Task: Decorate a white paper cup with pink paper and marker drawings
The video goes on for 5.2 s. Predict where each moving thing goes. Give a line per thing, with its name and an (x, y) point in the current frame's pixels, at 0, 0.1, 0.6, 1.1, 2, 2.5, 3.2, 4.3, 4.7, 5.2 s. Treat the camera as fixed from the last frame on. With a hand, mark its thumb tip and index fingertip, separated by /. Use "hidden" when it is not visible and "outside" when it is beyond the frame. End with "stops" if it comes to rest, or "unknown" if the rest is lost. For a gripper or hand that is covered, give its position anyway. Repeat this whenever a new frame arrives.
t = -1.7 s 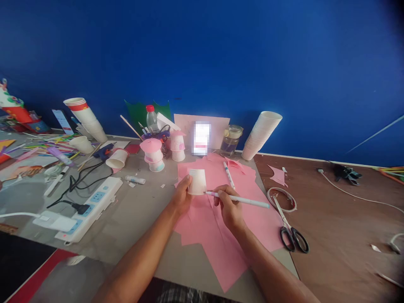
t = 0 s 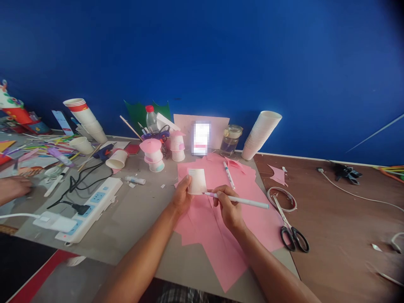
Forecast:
right hand: (217, 192)/(214, 197) (217, 192)/(214, 197) (224, 186)/(219, 190) (223, 184)/(220, 179) (222, 189)/(218, 177) (220, 189)/(214, 190) (217, 191)/(213, 193) stops

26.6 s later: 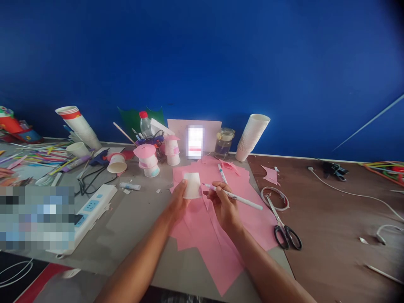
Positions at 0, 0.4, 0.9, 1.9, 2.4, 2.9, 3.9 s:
right hand: (217, 187)/(214, 187) (215, 189)/(210, 188) (211, 193)/(210, 195) stops

